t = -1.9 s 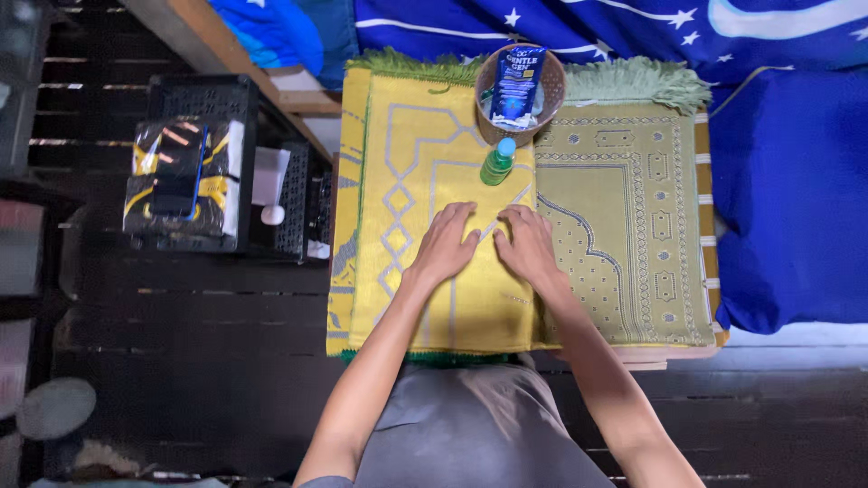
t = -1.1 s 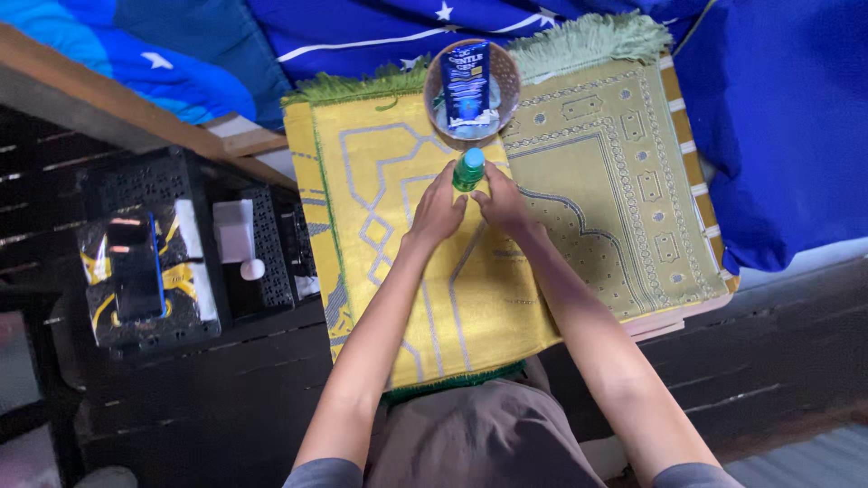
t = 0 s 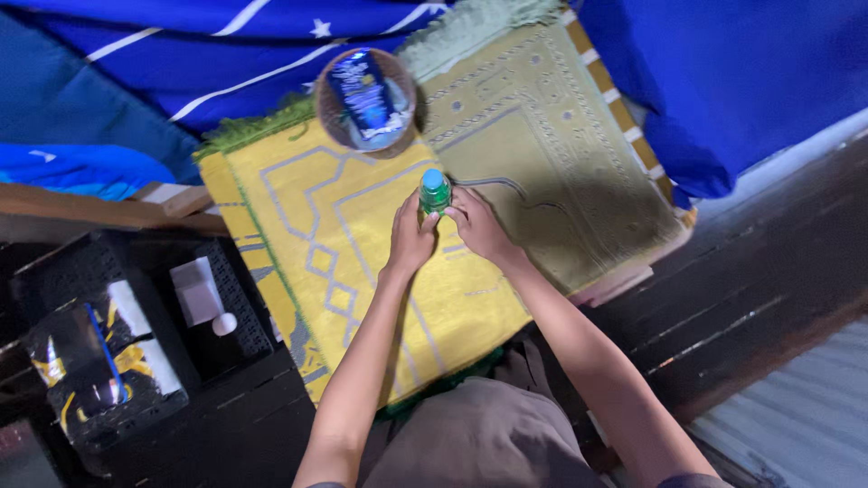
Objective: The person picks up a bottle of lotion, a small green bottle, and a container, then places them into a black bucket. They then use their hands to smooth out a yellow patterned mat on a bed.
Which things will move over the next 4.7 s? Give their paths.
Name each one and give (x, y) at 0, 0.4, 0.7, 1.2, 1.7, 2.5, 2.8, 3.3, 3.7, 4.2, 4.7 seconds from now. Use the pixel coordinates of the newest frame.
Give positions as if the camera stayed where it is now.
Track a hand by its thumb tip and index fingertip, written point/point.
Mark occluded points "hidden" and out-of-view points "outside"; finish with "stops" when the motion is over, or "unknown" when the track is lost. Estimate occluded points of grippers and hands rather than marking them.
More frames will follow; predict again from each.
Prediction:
small green bottle with blue cap: (434, 194) (588, 229) (708, 267) outside outside outside outside outside outside outside outside
left hand: (436, 215)/(424, 184) (559, 249)/(566, 227) (660, 282)/(666, 255) (786, 316)/(793, 280) (859, 318)/outside outside outside outside outside outside outside
right hand: (449, 209)/(446, 189) (577, 253)/(584, 228) (677, 287)/(690, 263) (820, 328)/(829, 304) outside outside outside outside outside outside outside

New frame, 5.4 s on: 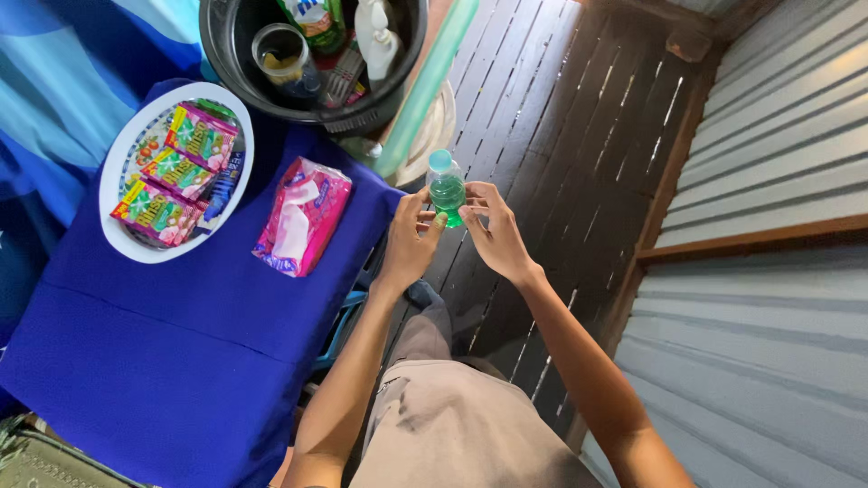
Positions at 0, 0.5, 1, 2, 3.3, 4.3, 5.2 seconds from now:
small green bottle with blue cap: (446, 190) (418, 127) (325, 52) (290, 30) (326, 49) hidden (324, 79)
left hand: (444, 218)/(433, 183) (416, 149)/(403, 117) (315, 72)/(299, 36) (287, 31)/(271, 14) (316, 46)/(307, 25) (274, 70)/(256, 51) (224, 199)/(187, 185)
right hand: (462, 208)/(465, 187) (432, 136)/(433, 113) (329, 59)/(329, 37) (293, 22)/(293, 6) (327, 41)/(317, 20) (299, 60)/(277, 44) (228, 168)/(195, 160)

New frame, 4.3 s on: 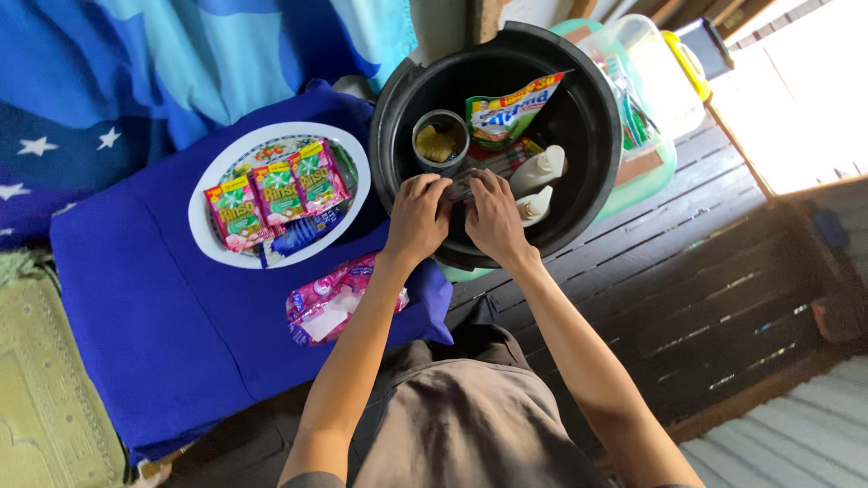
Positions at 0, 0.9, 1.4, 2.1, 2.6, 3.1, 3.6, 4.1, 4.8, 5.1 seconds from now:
left hand: (447, 204)/(448, 180) (312, 293)/(294, 266) (170, 382)/(133, 367) outside outside outside outside outside outside outside
right hand: (475, 207)/(470, 180) (338, 274)/(318, 253) (189, 353)/(165, 337) (45, 486)/(17, 477) outside outside outside outside outside outside

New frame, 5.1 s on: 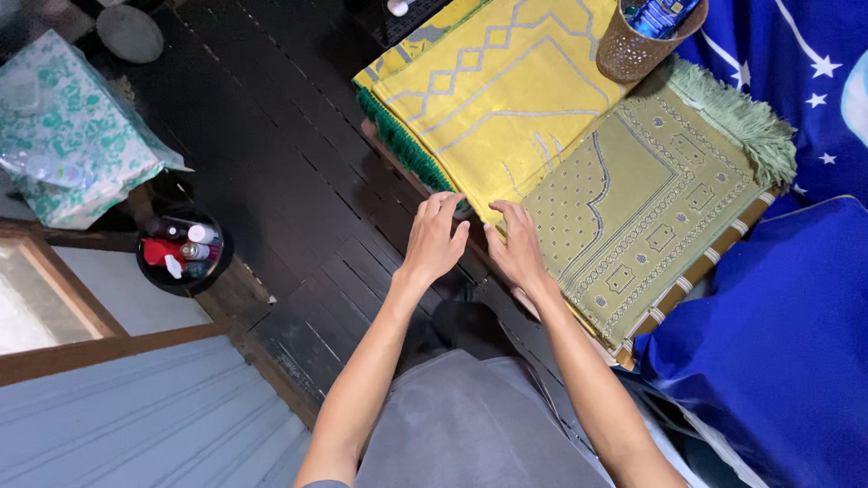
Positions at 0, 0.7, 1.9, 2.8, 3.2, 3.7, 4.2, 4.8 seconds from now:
brown perforated basket with blue Gentle Gen pouch: (648, 34) (648, 34) (648, 34) (648, 34) (676, 30) (673, 43) (667, 68) (669, 102)
left hand: (466, 225)/(461, 194) (490, 162)/(490, 132) (573, 103)/(581, 80) (648, 15)/outside outside (664, 9)/outside (655, 28)/outside (667, 55)/(672, 31)
right hand: (489, 227)/(493, 205) (511, 161)/(518, 141) (599, 121)/(611, 103) (675, 23)/(705, 37) (689, 10)/(704, 10) (685, 25)/(699, 32) (684, 60)/(683, 67) (679, 91)/(704, 97)

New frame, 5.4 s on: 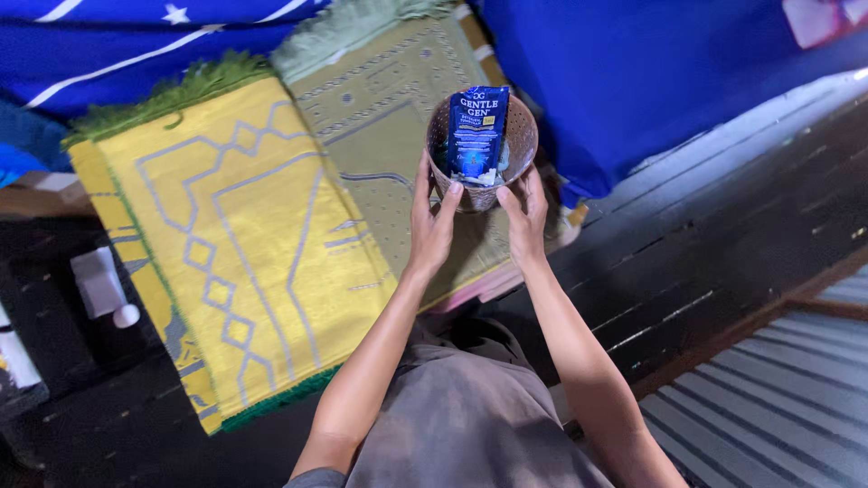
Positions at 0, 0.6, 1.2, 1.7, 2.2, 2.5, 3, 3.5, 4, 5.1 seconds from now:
brown perforated basket with blue Gentle Gen pouch: (481, 146) (625, 232) (729, 274) (798, 232) outside outside outside outside outside outside
left hand: (458, 185)/(426, 149) (612, 267)/(573, 227) (720, 304)/(693, 252) (795, 252)/(768, 204) outside outside outside outside outside outside
right hand: (500, 188)/(518, 153) (662, 280)/(671, 241) (764, 327)/(765, 286) (821, 279)/(817, 249) outside outside outside outside outside outside

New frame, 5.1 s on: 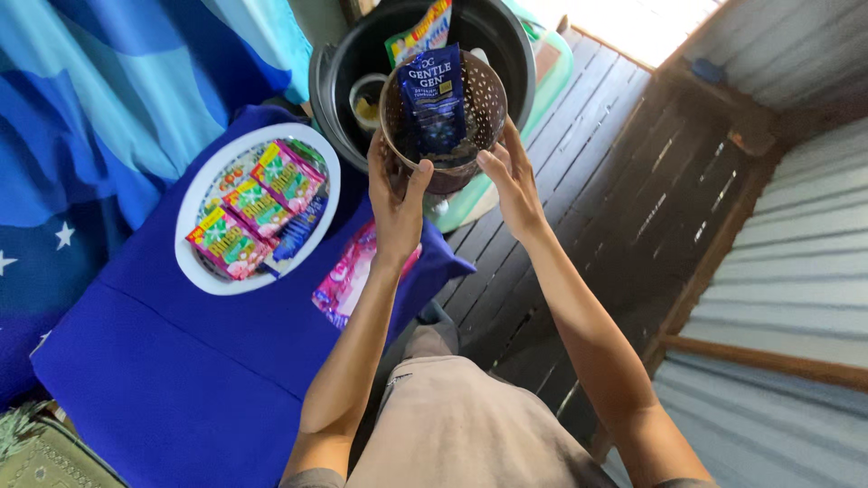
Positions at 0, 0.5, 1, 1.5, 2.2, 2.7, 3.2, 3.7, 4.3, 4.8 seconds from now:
brown perforated basket with blue Gentle Gen pouch: (442, 119) (433, 78) (425, 95) (417, 114) (409, 145) (408, 137) stops
left hand: (428, 162)/(385, 120) (419, 118)/(383, 85) (412, 125)/(382, 97) (405, 145)/(383, 123) (405, 180)/(365, 150) (421, 180)/(391, 151) (420, 172)/(397, 158) (419, 172)/(401, 160) (412, 174)/(399, 163) (424, 190)/(406, 169)
right hand: (483, 156)/(496, 104) (465, 114)/(473, 78) (451, 122)/(460, 102) (436, 138)/(446, 115) (435, 181)/(440, 127) (436, 181)/(431, 147) (437, 172)/(431, 151) (434, 173)/(431, 154) (429, 174)/(427, 160) (437, 177)/(425, 163)

